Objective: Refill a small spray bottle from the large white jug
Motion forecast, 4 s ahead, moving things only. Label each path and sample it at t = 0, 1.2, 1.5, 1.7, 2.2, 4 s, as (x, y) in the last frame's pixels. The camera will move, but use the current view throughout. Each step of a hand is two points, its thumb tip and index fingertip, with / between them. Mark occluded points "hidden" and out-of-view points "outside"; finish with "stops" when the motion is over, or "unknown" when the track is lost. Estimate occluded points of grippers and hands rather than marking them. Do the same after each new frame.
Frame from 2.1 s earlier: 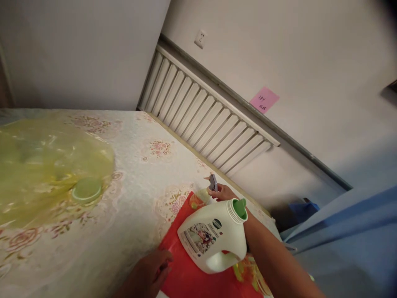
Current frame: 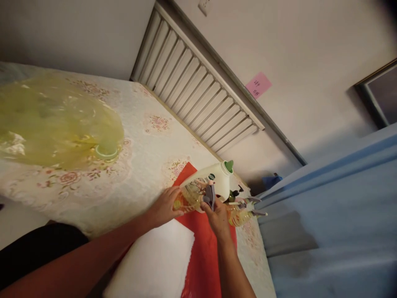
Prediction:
small clear yellow spray bottle: (189, 195) (184, 206) stops
grey trigger spray head with tube: (210, 195) (200, 197) (199, 199) (200, 198) (200, 198) (264, 241)
left hand: (180, 211)/(184, 191) (180, 216)/(188, 196) (181, 218)/(188, 199) (181, 218)/(188, 200) (183, 216)/(188, 199) (183, 217)/(187, 197)
right hand: (202, 202)/(201, 198) (201, 202)/(196, 197) (202, 203)/(197, 197) (199, 202)/(199, 187) (192, 201)/(199, 202) (250, 224)/(250, 223)

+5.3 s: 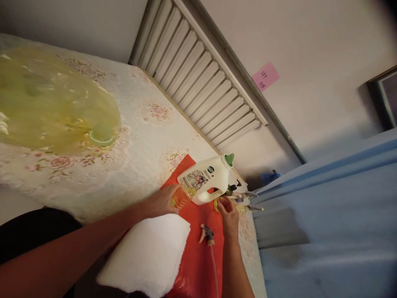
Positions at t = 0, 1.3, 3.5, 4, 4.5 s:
large white jug with green spout: (206, 178) (231, 176) (248, 244) (249, 242) (250, 241)
right hand: (219, 202)/(223, 196) (245, 174)/(250, 181) (252, 221)/(242, 206) (252, 216)/(240, 203) (252, 215)/(241, 201)

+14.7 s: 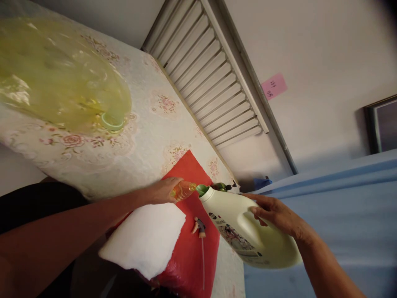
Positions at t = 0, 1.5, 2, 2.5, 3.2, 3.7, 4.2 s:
large white jug with green spout: (249, 227) (242, 228) (225, 201) (216, 185) (199, 182) stops
small clear yellow spray bottle: (182, 191) hidden (181, 190) (182, 183) (176, 198) (194, 249) (201, 245)
grey trigger spray head with tube: (200, 226) (200, 226) (200, 226) (200, 226) (200, 226) (206, 229) (265, 256)

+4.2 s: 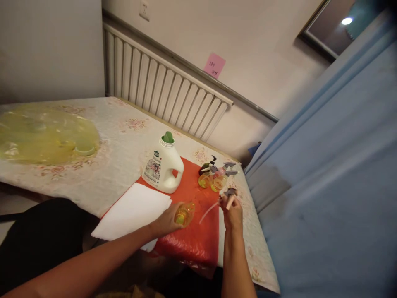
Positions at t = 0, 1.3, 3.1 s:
small clear yellow spray bottle: (184, 214) hidden (213, 190)
grey trigger spray head with tube: (230, 196) (195, 204) (223, 181)
right hand: (223, 195)/(223, 194) (190, 207)/(190, 206) (215, 191)/(225, 187)

